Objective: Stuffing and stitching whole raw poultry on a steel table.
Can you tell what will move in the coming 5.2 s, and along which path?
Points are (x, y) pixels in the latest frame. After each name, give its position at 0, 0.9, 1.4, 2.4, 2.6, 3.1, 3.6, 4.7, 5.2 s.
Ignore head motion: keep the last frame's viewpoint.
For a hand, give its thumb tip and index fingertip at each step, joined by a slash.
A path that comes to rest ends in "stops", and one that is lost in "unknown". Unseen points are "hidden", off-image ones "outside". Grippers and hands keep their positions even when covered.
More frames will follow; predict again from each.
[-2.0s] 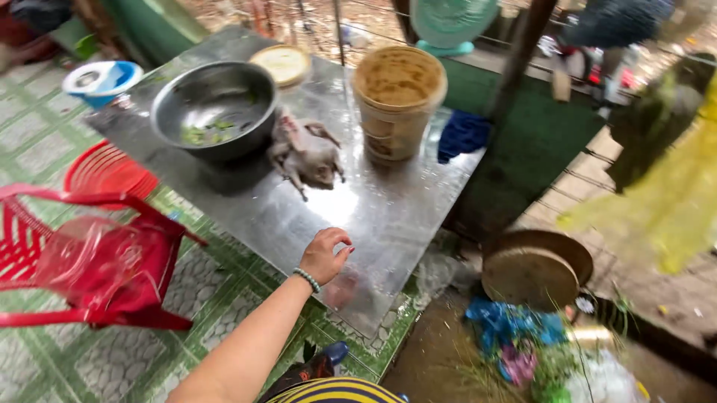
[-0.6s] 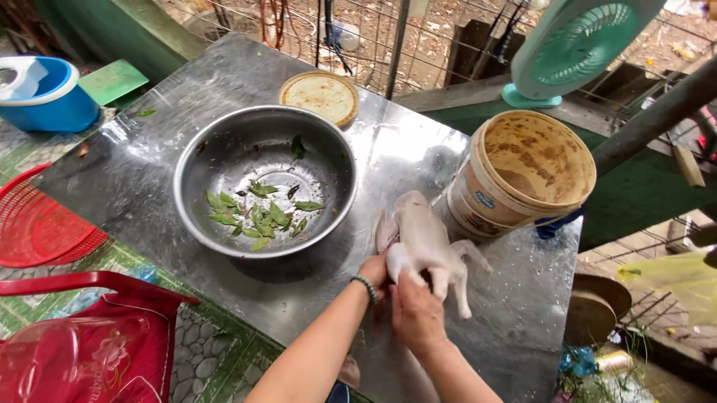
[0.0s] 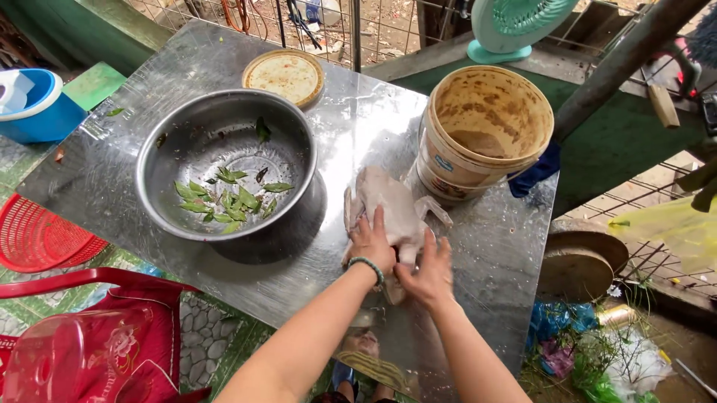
whole raw duck: (389, 218) (401, 211) (400, 214) (405, 213) (407, 215) stops
left hand: (392, 251)/(377, 206) (385, 250)/(387, 208) (384, 252)/(394, 221) (389, 249)/(398, 222) (389, 244)/(392, 220) (382, 241)/(383, 220) (386, 241)/(384, 217) (395, 255)/(389, 223) (401, 252)/(390, 220)
right hand: (404, 264)/(425, 233) (425, 242)/(427, 215) (414, 258)/(418, 229) (390, 265)/(396, 258) (390, 267)/(394, 262) (409, 282)/(417, 288) (412, 301)/(413, 302) (400, 273)/(402, 271) (404, 276)/(405, 269)

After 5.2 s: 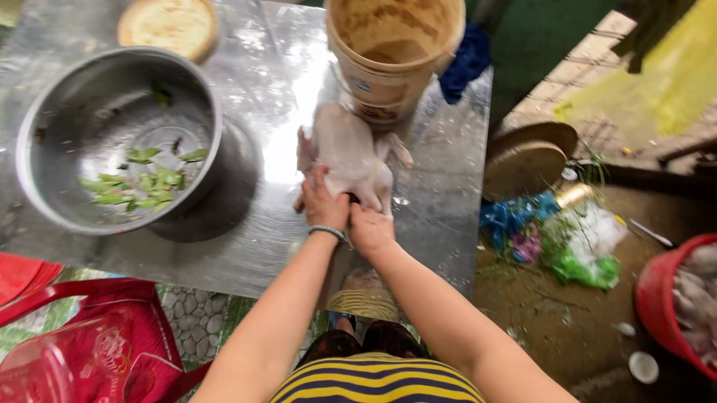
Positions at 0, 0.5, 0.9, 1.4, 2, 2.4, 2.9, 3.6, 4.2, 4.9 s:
whole raw duck: (347, 157) (351, 163) (332, 145) (339, 149) (322, 153) (322, 153) (322, 153) (322, 153) (322, 153) (322, 160)
stained white plastic bucket: (392, 47) (392, 47) (392, 47) (392, 47) (412, 70) (424, 99) (433, 98) (434, 97) (453, 77) (430, 65)
metal spoon: hidden hidden hidden hidden (409, 53) hidden hidden hidden hidden (462, 51)
left hand: (346, 195)/(326, 166) (341, 188)/(324, 166) (329, 171)/(314, 151) (343, 154)/(294, 123) (375, 123)/(351, 97) (387, 153)/(359, 122) (397, 153)/(368, 115) (383, 139)/(359, 109) (408, 109)/(381, 88) (338, 188)/(326, 160)
right hand: (356, 218)/(356, 211) (371, 221)/(365, 220) (462, 255)/(457, 262) (540, 194)/(541, 189) (465, 66)/(462, 58) (427, 115)/(434, 85) (412, 88)/(415, 78) (449, 94)/(442, 83) (470, 90)/(461, 89) (508, 53)/(505, 51)

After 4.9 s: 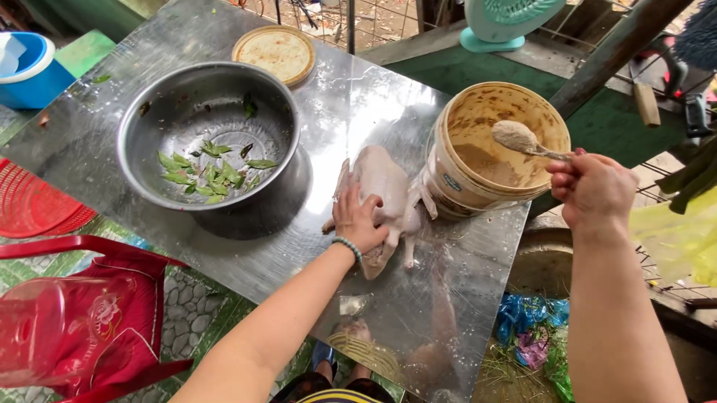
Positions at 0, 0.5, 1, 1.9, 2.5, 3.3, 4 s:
whole raw duck: (380, 199) (379, 198) (378, 197) (382, 191) (381, 200) (379, 201) (359, 172)
metal spoon: (532, 146) (402, 238) (421, 219) (488, 153) (510, 158) (497, 166) hidden
left hand: (383, 228)/(381, 200) (365, 223)/(366, 196) (366, 230)/(367, 197) (367, 226)/(366, 192) (367, 220)/(367, 197) (371, 225)/(370, 200) (359, 197)/(360, 193)
right hand: (573, 159)/(571, 156) (430, 241)/(425, 239) (459, 228)/(451, 228) (505, 137)/(500, 144) (567, 159)/(564, 160) (526, 188)/(527, 182) (368, 168)/(376, 152)

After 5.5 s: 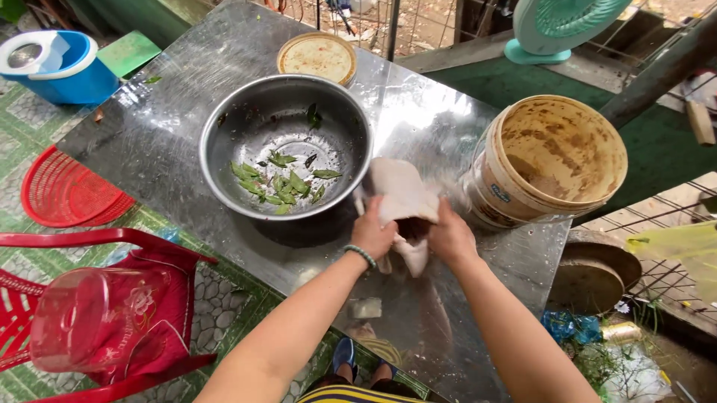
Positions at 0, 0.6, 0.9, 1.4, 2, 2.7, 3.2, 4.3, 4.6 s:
whole raw duck: (402, 204) (435, 201) (436, 205) (427, 191) (433, 158) (426, 170) (416, 179) (203, 82) (203, 82)
large steel bowl: (286, 147) (286, 147) (286, 147) (286, 147) (286, 147) (286, 147) (286, 147) (286, 147) (295, 161)
left hand: (389, 223)/(375, 198) (409, 237)/(396, 212) (409, 234)/(393, 212) (394, 230)/(382, 206) (399, 232)/(384, 205) (411, 225)/(393, 204) (413, 219)/(404, 205) (231, 160)/(188, 135) (222, 173)/(208, 146)
right hand: (432, 226)/(439, 198) (415, 267)/(413, 258) (422, 261)/(416, 255) (453, 242)/(431, 226) (512, 216)/(509, 211) (549, 152)/(542, 149) (422, 208)/(416, 202) (383, 150)/(378, 146) (331, 117)/(336, 122)

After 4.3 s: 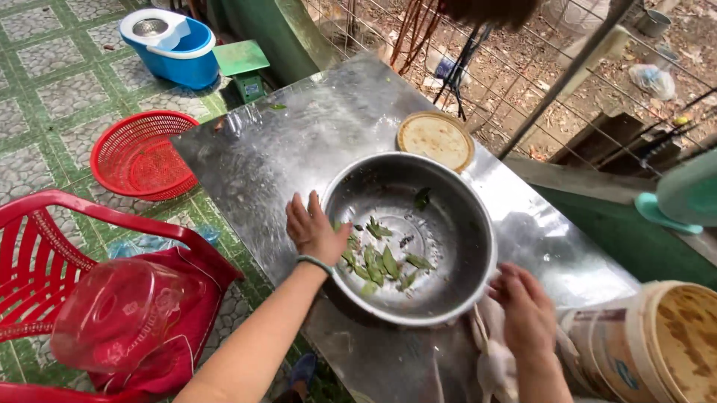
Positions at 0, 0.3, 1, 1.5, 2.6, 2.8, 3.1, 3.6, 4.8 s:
whole raw duck: (495, 353) (495, 353) (495, 353) (495, 353) (495, 353) (495, 353) (495, 353) (495, 353) (512, 331)
large steel bowl: (408, 238) (410, 250) (413, 246) (411, 242) (411, 242) (411, 242) (413, 247) (428, 245) (415, 248)
bunch of green leaves: (376, 261) (376, 261) (376, 261) (376, 261) (376, 261) (397, 283) (394, 279) hidden outside
left hand: (349, 227)/(322, 192) (328, 231)/(321, 197) (331, 229)/(328, 193) (329, 195)/(317, 181) (369, 208)/(377, 202) (374, 222)/(378, 213) (341, 221)/(337, 203) (365, 229)/(365, 202) (507, 387)/(507, 383)
right hand: (510, 276)/(502, 267) (435, 199)/(436, 205) (391, 179)/(391, 185) (388, 221)/(385, 218) (397, 225)/(392, 216) (411, 256)/(399, 237) (413, 250)/(427, 244) (351, 268)/(358, 257) (529, 383)/(520, 385)

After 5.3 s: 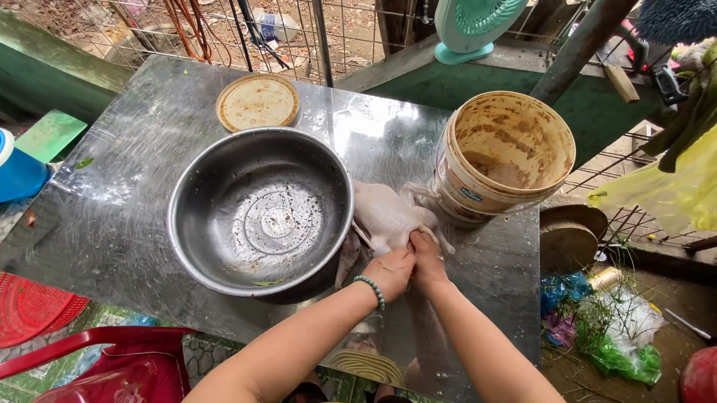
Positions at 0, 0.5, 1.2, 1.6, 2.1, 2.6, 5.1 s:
bunch of green leaves: (425, 263) (415, 261) (421, 252) (411, 258) (422, 255) (419, 258) hidden
left hand: (404, 271)/(411, 258) (395, 264)/(382, 229) (392, 259)/(381, 237) stops
right hand: (410, 238)/(409, 235) (418, 263)/(415, 236) (425, 251)/(417, 233) (410, 253)/(408, 248) (432, 265)/(422, 252) (426, 268)/(415, 263) outside

